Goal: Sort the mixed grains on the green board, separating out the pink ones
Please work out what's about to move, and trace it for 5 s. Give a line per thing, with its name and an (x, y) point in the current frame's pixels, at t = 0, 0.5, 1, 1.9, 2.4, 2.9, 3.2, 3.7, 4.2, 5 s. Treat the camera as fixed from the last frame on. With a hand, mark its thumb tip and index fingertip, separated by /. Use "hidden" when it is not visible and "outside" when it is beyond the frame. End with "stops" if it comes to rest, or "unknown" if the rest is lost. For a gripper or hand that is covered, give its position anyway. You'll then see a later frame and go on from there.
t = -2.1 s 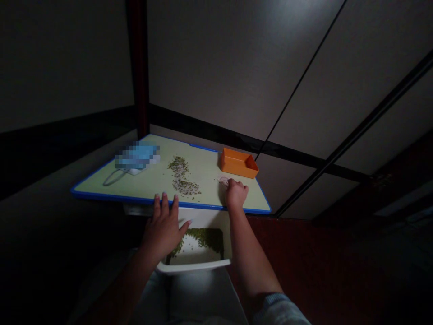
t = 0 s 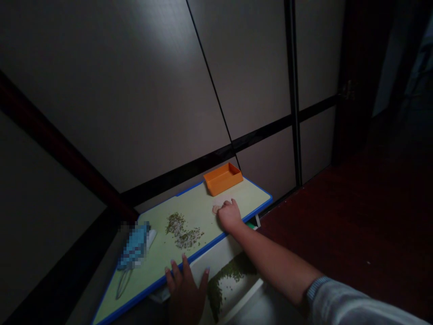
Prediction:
small translucent pink scoop: (216, 209) (215, 209) (213, 210) (208, 221) (210, 223) (211, 227) (210, 230) (209, 236) stops
right hand: (221, 215)/(219, 214) (220, 211)/(216, 211) (221, 212)/(219, 212) (214, 218)/(208, 213) (217, 220)/(210, 216) (217, 223)/(210, 220) (217, 225)/(208, 223) (215, 228)/(206, 229) (210, 230)/(206, 227) (210, 243)/(206, 228)

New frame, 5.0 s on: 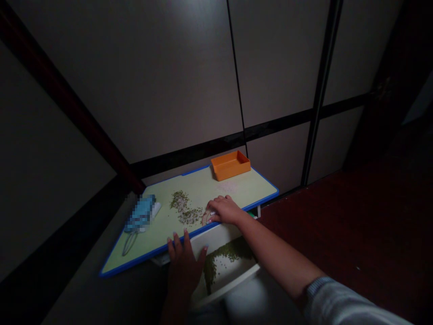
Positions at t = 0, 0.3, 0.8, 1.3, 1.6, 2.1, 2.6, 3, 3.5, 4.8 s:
small translucent pink scoop: (208, 216) (207, 213) (206, 213) (204, 218) (204, 215) (202, 214) (201, 215) (199, 215) (194, 217) (192, 220)
left hand: (202, 246)/(184, 233) (201, 246)/(184, 233) (202, 246)/(185, 232) (200, 246)/(179, 237) (200, 247)/(180, 236) (201, 249)/(181, 236) (200, 248)/(181, 236) (201, 248)/(180, 236) (196, 249)/(178, 237) (194, 250)/(173, 241)
right hand: (210, 223)/(208, 209) (209, 217)/(209, 206) (207, 217)/(209, 207) (206, 222)/(205, 212) (205, 218)/(205, 208) (205, 218)/(204, 209) (204, 219)/(203, 210) (202, 219)/(202, 210) (198, 220)/(200, 211) (196, 223)/(198, 215)

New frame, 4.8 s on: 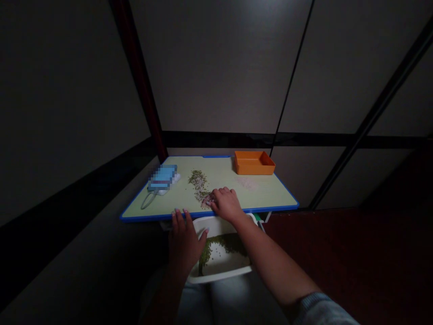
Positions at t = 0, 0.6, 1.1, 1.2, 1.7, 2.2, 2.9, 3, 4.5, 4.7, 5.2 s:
small translucent pink scoop: (208, 200) (205, 198) (204, 200) (204, 200) (204, 204) (205, 203) (232, 188) (231, 188) (223, 189) (224, 190) (218, 197)
right hand: (211, 204)/(214, 197) (209, 203)/(212, 196) (208, 204)/(210, 196) (207, 204)/(208, 195) (208, 207)/(207, 193) (209, 207)/(209, 193) (239, 189)/(239, 187) (237, 190)/(238, 188) (226, 190)/(228, 194) (229, 190)/(229, 194) (224, 196)/(222, 198)

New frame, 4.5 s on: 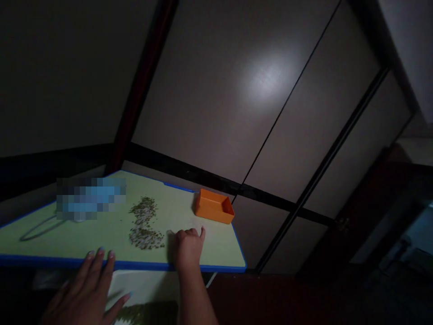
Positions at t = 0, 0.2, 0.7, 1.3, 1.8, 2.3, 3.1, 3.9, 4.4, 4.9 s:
small translucent pink scoop: (172, 235) (172, 236) (161, 245) (179, 236) (165, 239) (172, 243) (172, 246) (166, 246) (163, 246) (160, 248)
right hand: (175, 236)/(175, 242) (178, 237)/(176, 242) (169, 245)/(166, 247) (188, 235)/(186, 236) (173, 238)/(172, 240) (183, 239)/(179, 240) (180, 242)/(177, 246) (174, 242)/(171, 245) (171, 243)/(168, 246) (169, 243)/(165, 246)

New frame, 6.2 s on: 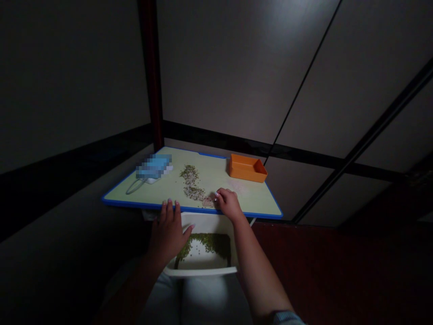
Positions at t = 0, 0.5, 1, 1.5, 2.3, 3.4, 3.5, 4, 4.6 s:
small translucent pink scoop: (210, 200) (209, 200) (203, 200) (205, 200) (222, 195) (227, 194) (229, 193) (228, 194) (222, 196)
right hand: (217, 194)/(215, 198) (216, 195)/(214, 199) (211, 195)/(210, 197) (214, 194)/(212, 198) (231, 194)/(229, 195) (237, 193)/(235, 194) (239, 193)/(237, 194) (237, 192)/(236, 194) (232, 193)/(230, 196)

